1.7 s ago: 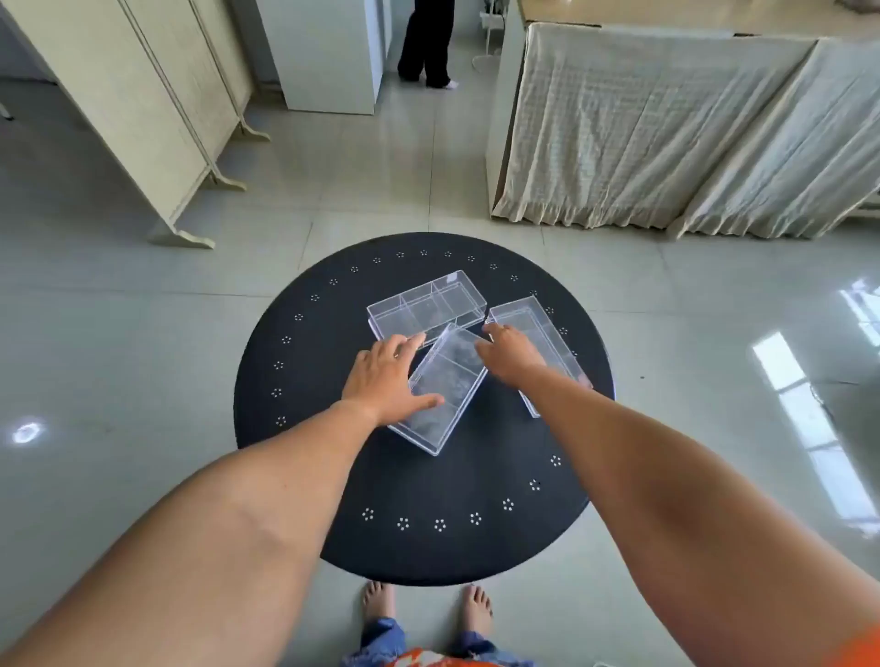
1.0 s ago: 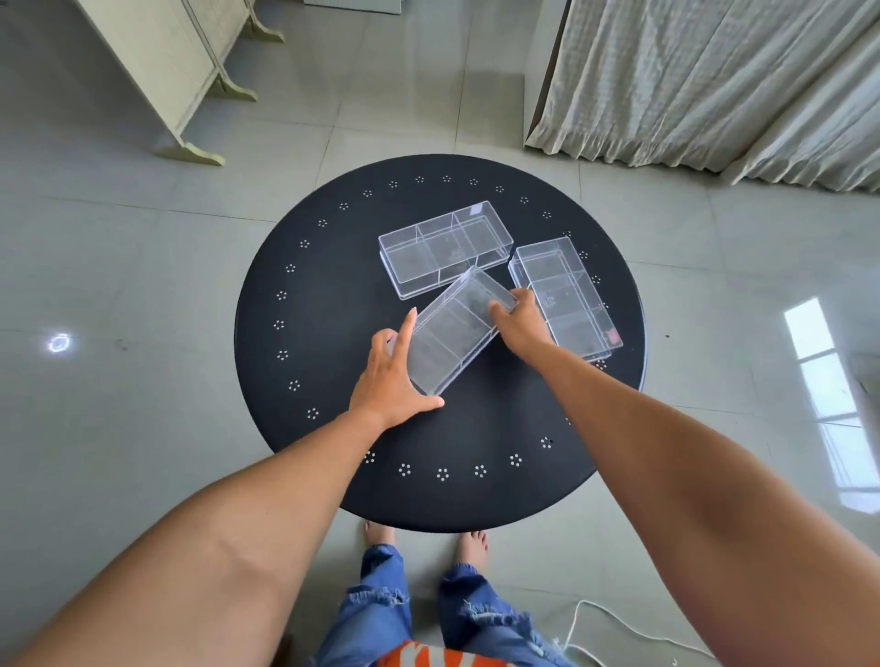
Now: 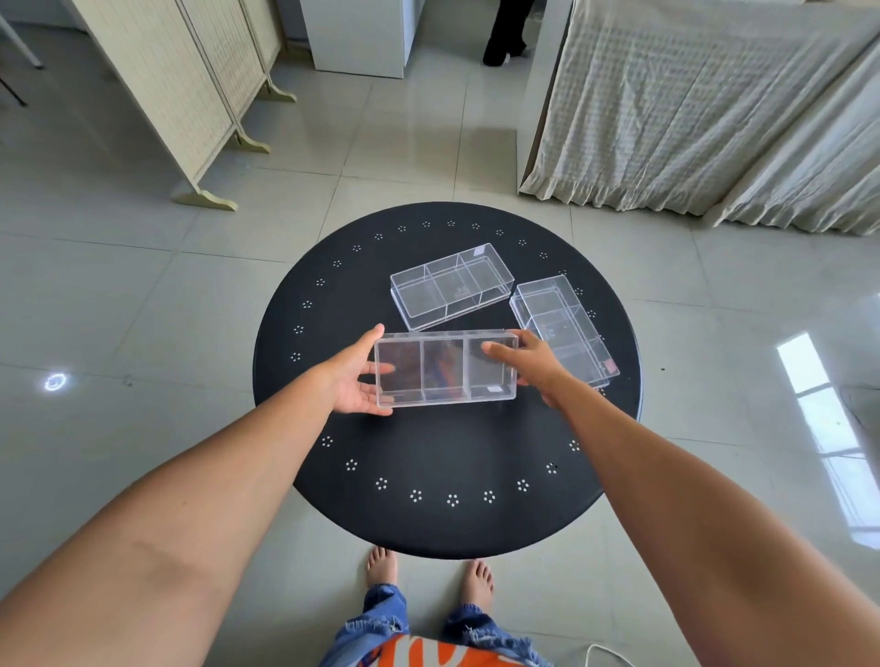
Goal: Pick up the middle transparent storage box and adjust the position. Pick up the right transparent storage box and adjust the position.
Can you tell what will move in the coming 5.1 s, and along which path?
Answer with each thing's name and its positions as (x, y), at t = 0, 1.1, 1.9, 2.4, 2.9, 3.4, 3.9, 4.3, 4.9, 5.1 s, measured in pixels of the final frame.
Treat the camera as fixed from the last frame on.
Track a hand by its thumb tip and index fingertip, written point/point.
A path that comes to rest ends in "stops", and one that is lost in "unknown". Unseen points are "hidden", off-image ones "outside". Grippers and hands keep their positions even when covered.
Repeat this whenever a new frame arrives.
clear plastic storage box: (445, 369) (456, 375) (460, 381) stops
clear plastic storage box: (565, 330) (565, 330) (565, 330) (565, 330) (567, 320) (583, 310) (572, 311) (566, 313) (566, 315) (559, 315)
left hand: (390, 328)/(398, 373) (412, 367)/(396, 371) (462, 321)/(468, 313) (518, 320)/(510, 299) (527, 307)/(525, 280) (544, 303)/(542, 257) (540, 301)/(533, 299) (528, 307)/(528, 303) (521, 302)/(504, 281) (502, 287)/(501, 268)
right hand: (484, 346)/(499, 340) (506, 355)/(510, 375) (548, 370)/(549, 365) (547, 391)/(631, 362) (572, 365)/(606, 339) (649, 312)/(612, 339) (626, 320)/(620, 334) (624, 332)/(612, 333) (635, 318)/(646, 314) (615, 281)/(617, 273)

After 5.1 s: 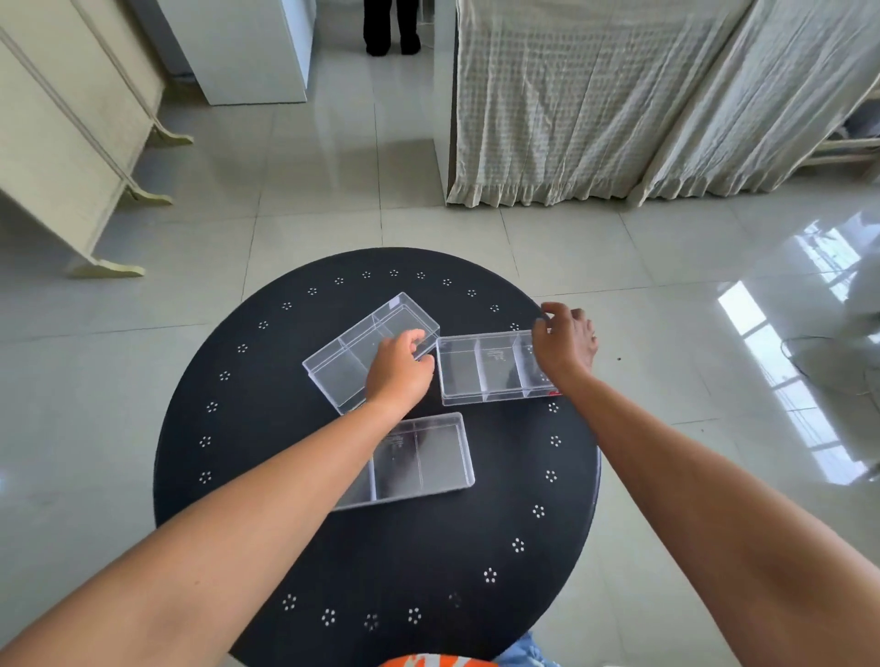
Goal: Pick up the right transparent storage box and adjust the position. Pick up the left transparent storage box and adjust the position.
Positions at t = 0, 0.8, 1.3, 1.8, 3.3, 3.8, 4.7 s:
clear plastic storage box: (403, 461) (403, 461) (403, 461) (403, 461) (403, 461) (397, 460) (252, 513)
clear plastic storage box: (366, 351) (372, 349) (346, 306) (338, 306) (361, 316) stops
left hand: (424, 356)/(420, 331) (352, 409)/(310, 341) (302, 319)/(298, 316) (257, 285)/(284, 318) (307, 425)/(307, 411) (323, 485)/(340, 461) (179, 530)/(187, 503)
right hand: (544, 322)/(546, 309) (403, 312)/(420, 297) (372, 292)/(395, 265) (378, 289)/(389, 272) (448, 363)/(442, 373) (459, 463)/(448, 460) (327, 524)/(303, 515)

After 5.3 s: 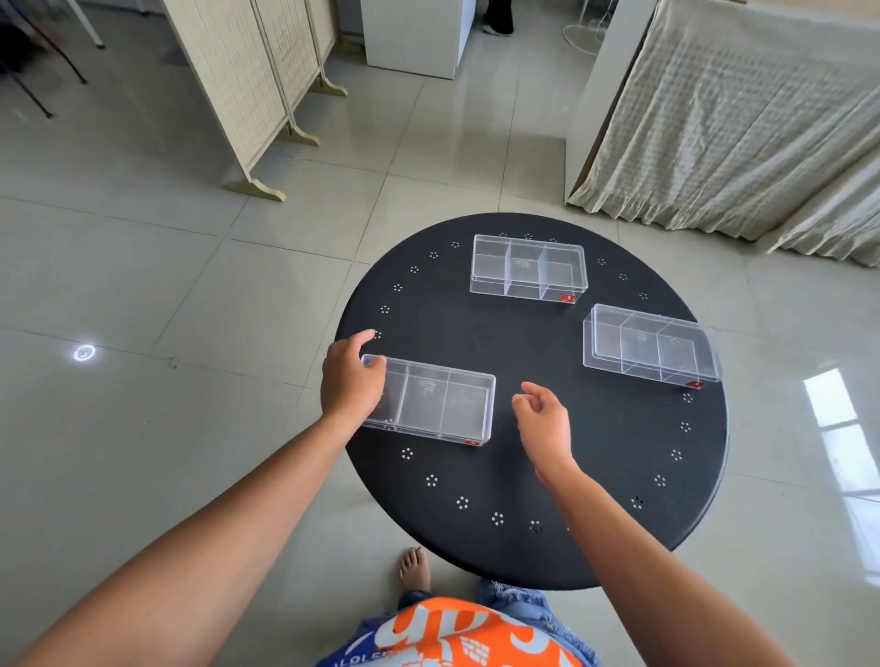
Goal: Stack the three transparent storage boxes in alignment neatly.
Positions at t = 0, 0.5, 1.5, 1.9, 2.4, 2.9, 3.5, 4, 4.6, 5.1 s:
clear plastic storage box: (650, 347) (650, 347) (583, 341) (471, 320) (433, 326) stops
clear plastic storage box: (528, 268) (528, 268) (528, 268) (528, 268) (528, 268) (528, 268) (528, 268) (522, 263) (447, 259) (443, 260)
left hand: (377, 357)/(373, 332) (554, 337)/(562, 330) (544, 324)/(531, 312) (432, 304)/(413, 293) (385, 313)/(377, 306) (388, 297)/(367, 278) (484, 256)/(462, 241) (478, 258)/(480, 264) (386, 260)/(400, 261) (392, 255)/(377, 248)
right hand: (520, 399)/(521, 387) (690, 365)/(680, 351) (644, 371)/(633, 362) (530, 342)/(521, 336) (493, 340)/(486, 331) (512, 328)/(515, 321) (594, 280)/(600, 276) (575, 275)/(565, 269) (497, 270)/(487, 265) (493, 274)/(504, 270)

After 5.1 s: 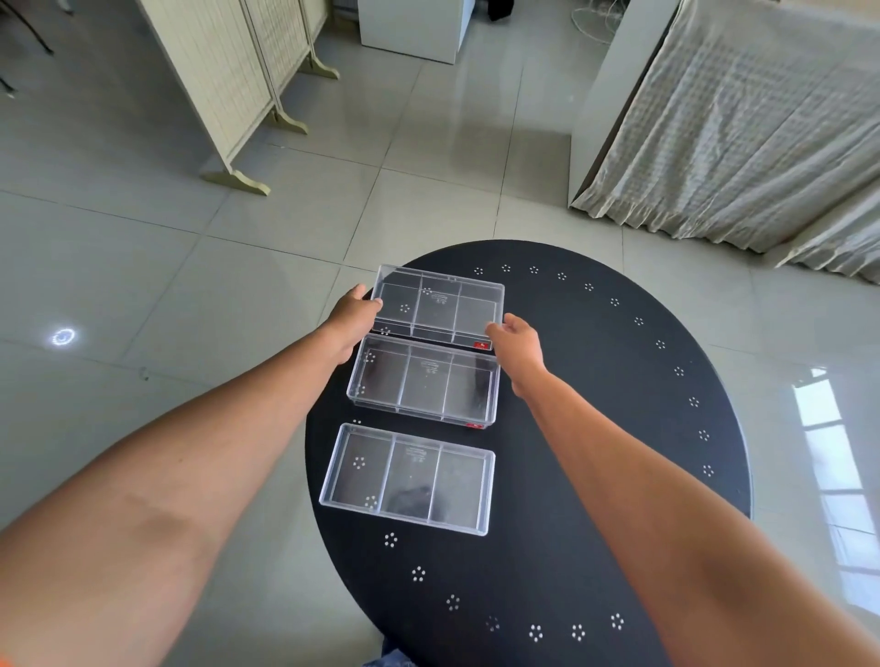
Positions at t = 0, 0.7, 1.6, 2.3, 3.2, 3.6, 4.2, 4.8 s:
clear plastic storage box: (408, 477) (408, 477) (408, 477) (408, 477) (408, 477) (410, 479) (402, 462) (404, 450)
left hand: (377, 302)/(361, 288) (364, 355)/(355, 341) (363, 351)/(357, 327) (364, 350)/(359, 325) (343, 416)/(337, 395) (338, 467)/(349, 446) (330, 448)/(347, 431) (336, 435)/(341, 414)
right hand: (495, 329)/(506, 320) (492, 388)/(483, 382) (484, 379)/(471, 361) (484, 380)/(472, 360) (485, 441)/(503, 422) (479, 509)/(466, 487) (469, 493)/(452, 470) (471, 480)/(452, 459)

